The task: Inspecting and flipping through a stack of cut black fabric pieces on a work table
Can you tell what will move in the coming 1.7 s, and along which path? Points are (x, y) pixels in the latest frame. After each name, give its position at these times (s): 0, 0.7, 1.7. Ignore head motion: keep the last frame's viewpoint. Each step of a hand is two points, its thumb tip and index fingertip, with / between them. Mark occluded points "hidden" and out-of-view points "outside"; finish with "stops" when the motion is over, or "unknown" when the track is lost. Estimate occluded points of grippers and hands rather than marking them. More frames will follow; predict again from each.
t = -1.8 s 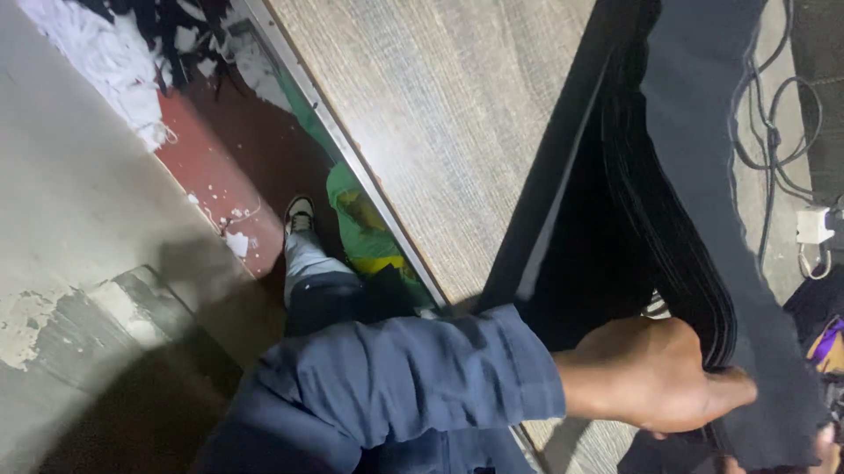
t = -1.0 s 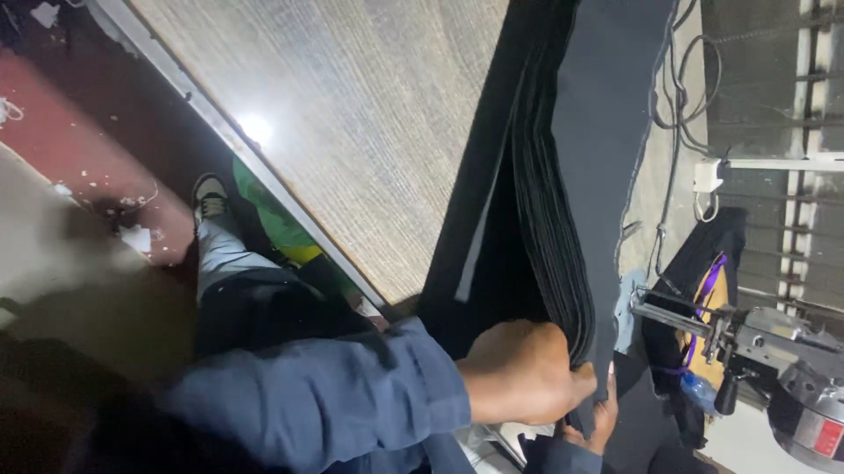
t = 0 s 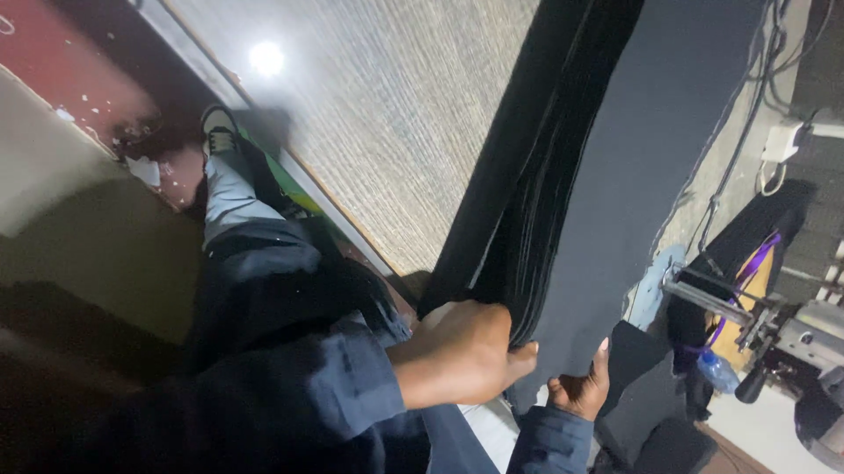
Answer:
stack of cut black fabric pieces: (607, 198) (583, 184) (580, 186)
left hand: (538, 349)/(491, 355) (513, 335)/(476, 337) (484, 341)/(433, 348)
right hand: (603, 342)/(586, 322) (553, 390)/(590, 335) (581, 338)/(584, 327)

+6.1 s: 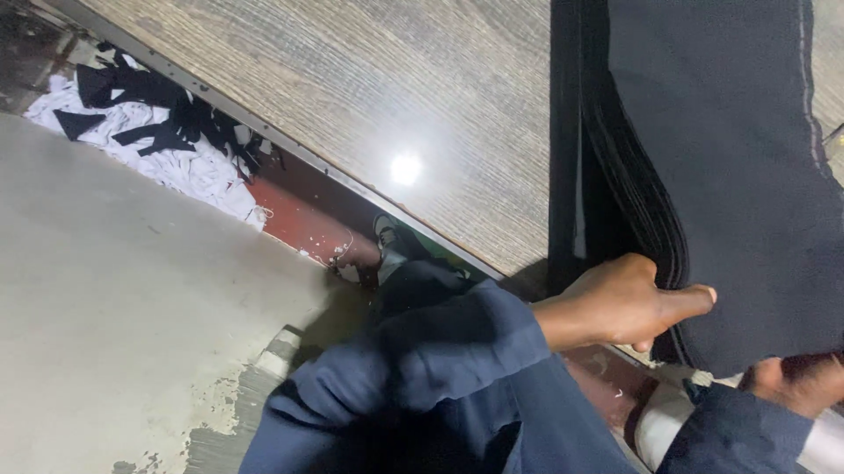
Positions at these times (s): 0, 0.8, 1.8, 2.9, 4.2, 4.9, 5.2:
stack of cut black fabric pieces: (699, 171) (674, 215) (672, 213) (657, 212) (647, 216) (645, 224) (647, 224)
left hand: (717, 295)/(651, 334) (629, 290)/(577, 325) (614, 306)/(560, 328) (586, 336)/(552, 360) (572, 311)/(577, 295) (569, 292)/(547, 311) (573, 302)/(571, 303)

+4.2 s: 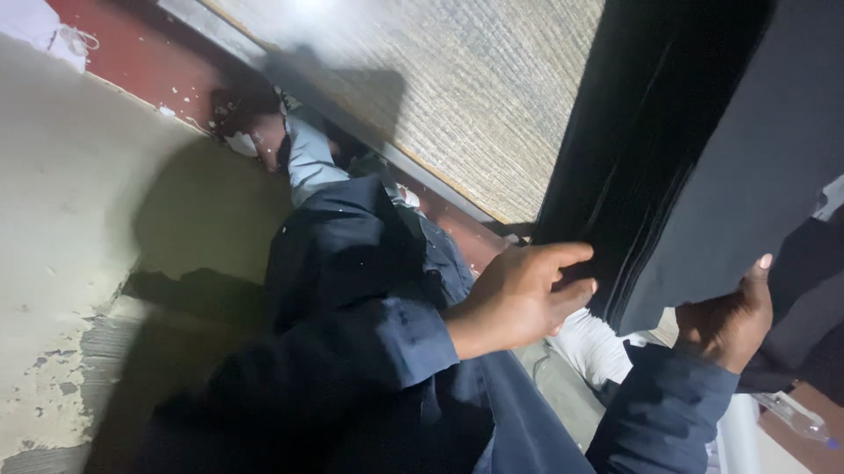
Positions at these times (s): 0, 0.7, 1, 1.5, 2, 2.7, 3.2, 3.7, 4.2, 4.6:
stack of cut black fabric pieces: (712, 151) (715, 168) (706, 163) (714, 165) (710, 172) (718, 178) (713, 181) (722, 183) (723, 186) (754, 158)
left hand: (594, 286)/(592, 253) (605, 269)/(570, 293) (598, 273)/(586, 267) (589, 279)/(564, 288) (577, 282)/(563, 279) (600, 283)/(591, 247) (633, 294)/(588, 288) (671, 302)/(591, 316) (615, 317)/(544, 315) (588, 283)/(606, 229)
right hand: (764, 260)/(745, 224) (772, 256)/(750, 217) (767, 253)/(745, 221) (771, 257)/(748, 222) (772, 258)/(751, 221) (778, 257)/(756, 220) (777, 258)/(756, 221) (773, 249)/(753, 265) (783, 256)/(765, 225) outside/(822, 272)

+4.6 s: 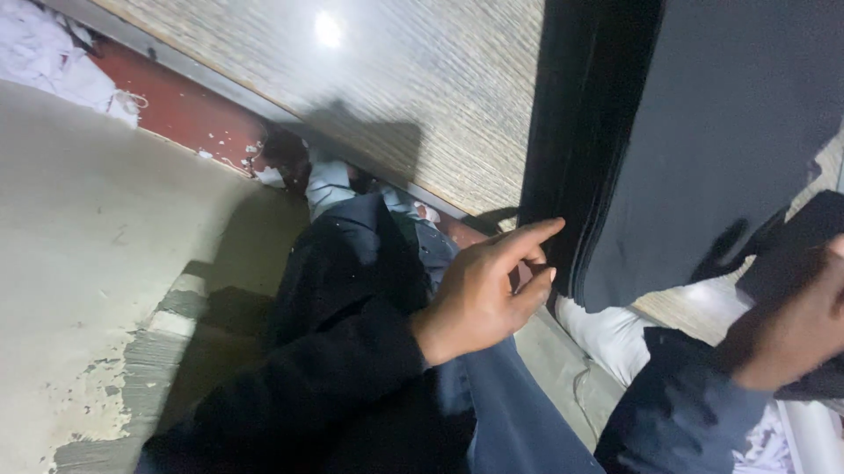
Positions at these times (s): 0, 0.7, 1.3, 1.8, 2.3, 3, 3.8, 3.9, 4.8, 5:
stack of cut black fabric pieces: (679, 138) (754, 118) (756, 124) (744, 111) (755, 105) (782, 117) (731, 135) (719, 146) (709, 163) (700, 154)
left hand: (548, 272)/(558, 219) (605, 275)/(592, 261) (670, 338)/(586, 345) (701, 351)/(602, 354) (815, 417)/(668, 399) outside/(666, 437) (695, 359)/(601, 359) (715, 365)/(617, 354) (676, 329)/(579, 346) (651, 317)/(564, 332)
right hand: (835, 242)/(815, 247) (687, 249)/(707, 169) (682, 326)/(621, 297) (815, 251)/(813, 223) (801, 251)/(793, 228) (819, 294)/outside (762, 263)/(829, 248) (809, 252)/(797, 219) (825, 249)/(814, 209) (816, 249)/(807, 209)

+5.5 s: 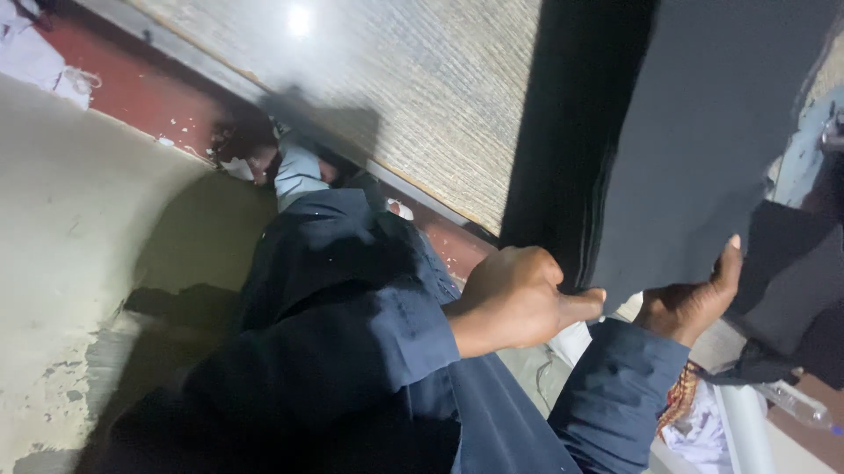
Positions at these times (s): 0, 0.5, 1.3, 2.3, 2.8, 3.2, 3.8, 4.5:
stack of cut black fabric pieces: (666, 151) (659, 155) (646, 117) (761, 118) (758, 108) (842, 115) (727, 113) (693, 137)
left hand: (599, 295)/(531, 310) (569, 282)/(502, 279) (535, 244)/(538, 224) (834, 339)/(681, 324) (778, 364)/(656, 335) outside/(787, 400) (722, 369)/(628, 340) (629, 294)/(561, 301)
right hand: (731, 240)/(722, 213) (729, 233)/(729, 222) (701, 225)/(715, 228) (771, 314)/(718, 296) (751, 279)/(759, 240) (829, 319)/outside (753, 291)/(787, 267) (723, 264)/(747, 236)

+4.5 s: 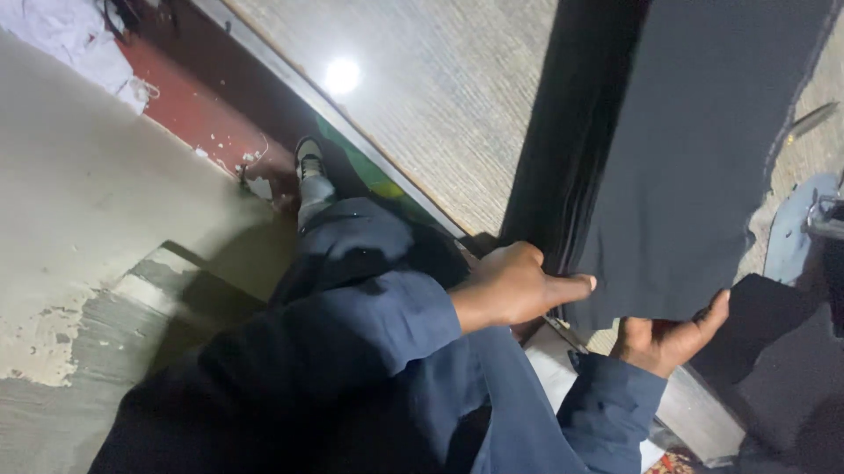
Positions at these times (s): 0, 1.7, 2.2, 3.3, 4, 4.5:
stack of cut black fabric pieces: (659, 158) (604, 134) (604, 134) (570, 177) (655, 65) (683, 18)
left hand: (596, 282)/(538, 297) (480, 252)/(455, 268) (454, 170)/(471, 143) (493, 257)/(512, 236) (582, 286)/(553, 268) (647, 280)/(614, 256)
right hand: (695, 296)/(718, 272) (684, 311)/(692, 296) (712, 218)/(735, 203) (672, 222)/(693, 204) (695, 229)/(714, 216) (722, 258)/(743, 243)

